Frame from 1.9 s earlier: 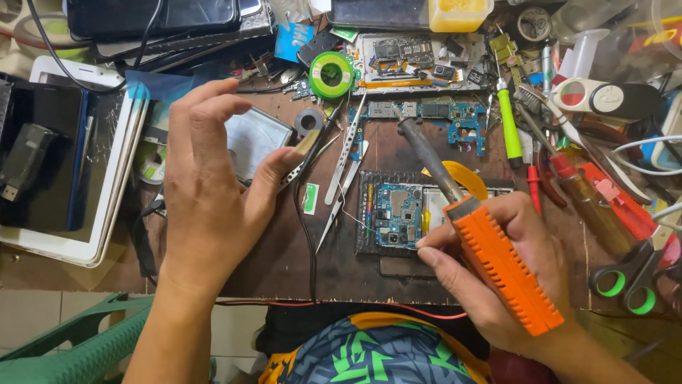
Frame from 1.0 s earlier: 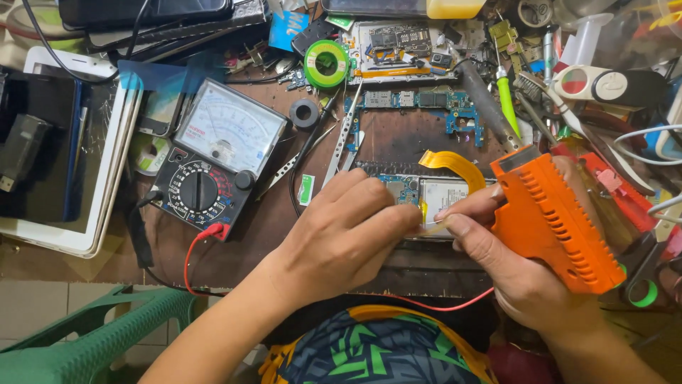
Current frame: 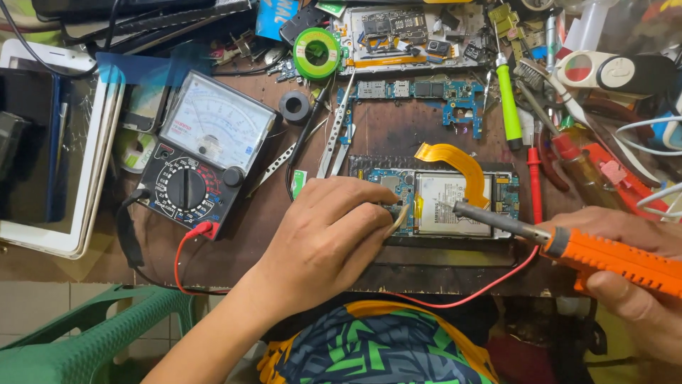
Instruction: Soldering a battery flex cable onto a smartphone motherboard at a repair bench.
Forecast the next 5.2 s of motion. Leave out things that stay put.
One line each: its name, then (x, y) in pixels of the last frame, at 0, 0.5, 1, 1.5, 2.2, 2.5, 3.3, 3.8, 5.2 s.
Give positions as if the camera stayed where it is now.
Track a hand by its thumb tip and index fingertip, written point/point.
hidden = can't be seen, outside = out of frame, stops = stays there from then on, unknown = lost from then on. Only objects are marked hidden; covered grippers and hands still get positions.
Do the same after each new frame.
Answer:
orange soldering gun: (581, 250) (552, 247) (547, 248) (543, 251) (541, 256) (540, 255) (537, 255) (539, 256) (539, 263)
right hand: (590, 270)/(549, 242) (549, 265)/(523, 253) (542, 263)/(521, 254) (539, 268)/(524, 256) (540, 275)/(534, 268) (539, 275)/(529, 265) (537, 276)/(524, 261) (539, 278)/(521, 258) (536, 287)/(522, 260)

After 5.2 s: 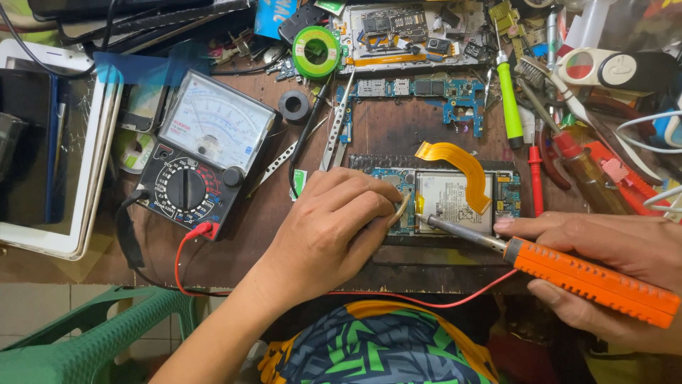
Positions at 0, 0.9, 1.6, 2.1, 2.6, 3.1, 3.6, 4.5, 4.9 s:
orange soldering gun: (541, 261) (536, 261) (530, 272) (530, 273) (530, 272) (530, 272) (541, 272) (530, 272) (535, 272)
left hand: (393, 212)/(381, 222) (393, 212)/(383, 220) (394, 213)/(382, 221) (393, 212)/(384, 220) (382, 207)/(382, 214) (375, 198)/(366, 207) (370, 198)/(370, 207) (378, 205)/(378, 212) (379, 206)/(379, 211)
right hand: (539, 285)/(524, 258) (533, 284)/(522, 261) (527, 299)/(516, 270) (528, 300)/(514, 272) (528, 297)/(513, 270) (528, 296)/(513, 267) (536, 297)/(524, 264) (530, 296)/(513, 269) (532, 296)/(519, 266)

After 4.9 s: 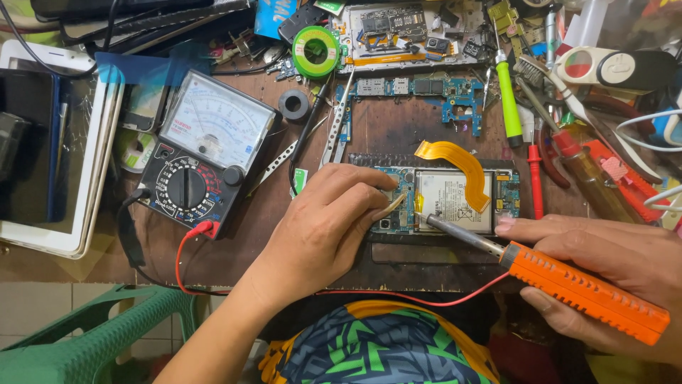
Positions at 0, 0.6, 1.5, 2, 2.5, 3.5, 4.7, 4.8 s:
orange soldering gun: (535, 270) (530, 269) (529, 269) (561, 270) (579, 272) (575, 260) (569, 241) (569, 237)
left hand: (378, 204)/(379, 209) (380, 205)/(377, 212) (379, 207)/(375, 215) (380, 205)/(378, 213) (305, 170)/(302, 175) (161, 178)/(144, 131) (292, 89)/(309, 92) (345, 100)/(359, 100)
right hand: (532, 294)/(519, 264) (529, 293)/(512, 266) (528, 291)/(511, 266) (558, 293)/(541, 261) (569, 289)/(546, 251) (560, 277)/(552, 235) (558, 262)/(537, 222) (558, 258)/(534, 217)

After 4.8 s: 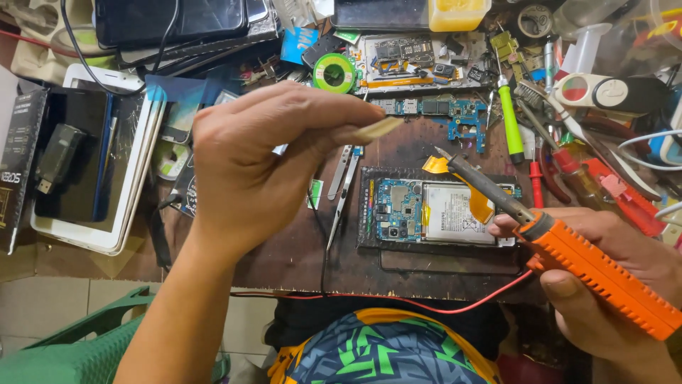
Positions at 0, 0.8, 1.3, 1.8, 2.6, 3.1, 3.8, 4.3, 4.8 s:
orange soldering gun: (561, 245) (529, 191) (482, 171) (551, 172) (464, 199) (526, 172) (539, 181) (544, 167) (548, 176)
left hand: (357, 119)/(369, 120) (418, 216)/(392, 191) (402, 215)/(401, 183) (401, 235)/(380, 175) (381, 240)/(398, 183) (394, 241)/(396, 188) (417, 206)/(423, 174) (425, 199)/(418, 201) (418, 202)/(414, 205)
right hand: (549, 264)/(530, 227) (435, 233)/(472, 186) (405, 218)/(468, 170) (454, 217)/(532, 172) (389, 226)/(408, 194) (435, 191)/(444, 192) (444, 219)/(448, 227) (453, 199)/(449, 205) (465, 203)/(464, 209)

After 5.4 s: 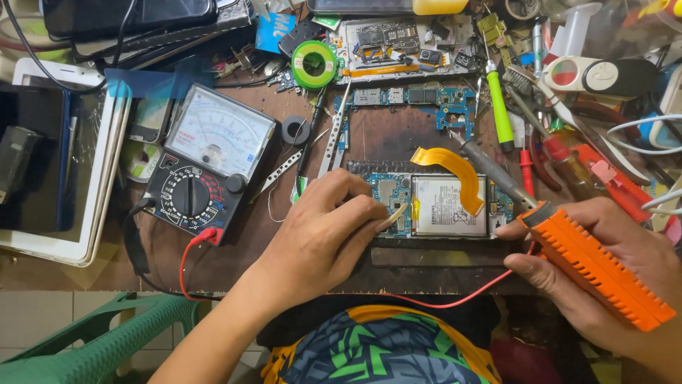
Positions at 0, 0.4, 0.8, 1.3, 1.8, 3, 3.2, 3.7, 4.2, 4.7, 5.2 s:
orange soldering gun: (558, 235) (553, 224) (473, 191) (496, 188) (519, 180) (555, 253) (568, 258) (571, 253) (567, 262) (558, 269) (550, 263)
left hand: (383, 218)/(376, 219) (389, 218)/(387, 218) (400, 221)/(395, 220) (400, 222)/(397, 220) (402, 211)/(402, 205) (384, 214)/(380, 217) (383, 213)/(381, 220) (386, 211)/(379, 219) (384, 210)/(378, 218) stops
right hand: (511, 251)/(539, 234) (477, 262)/(487, 225) (417, 240)/(458, 198) (430, 216)/(474, 195) (444, 210)/(436, 213) (520, 274)/(529, 251) (538, 280)/(530, 249) (540, 272)/(534, 245) (536, 282)/(535, 259) (532, 290)/(530, 270) (529, 279)/(532, 268)

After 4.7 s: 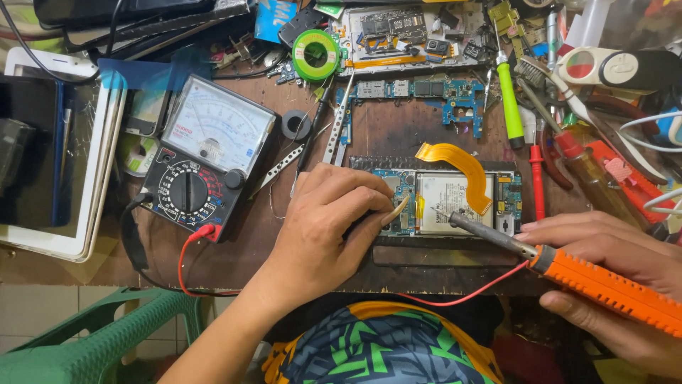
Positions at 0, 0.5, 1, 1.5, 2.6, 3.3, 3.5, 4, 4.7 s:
orange soldering gun: (572, 272) (563, 265) (566, 255) (565, 240) (463, 198) (472, 196) (480, 196) (546, 235) (570, 266)
left hand: (390, 208)/(384, 216) (388, 206)/(385, 215) (395, 208)/(387, 215) (393, 207)/(385, 216) (384, 226)/(387, 229) (396, 227)/(396, 224) (394, 223)/(392, 217) (398, 217)/(391, 216) (397, 213)/(389, 220)
right hand: (544, 293)/(542, 272) (541, 282)/(544, 270) (539, 274)/(538, 258) (527, 261)/(521, 240) (414, 228)/(449, 200) (428, 228)/(459, 199) (433, 228)/(466, 197) (505, 254)/(525, 230) (551, 284)/(547, 270)

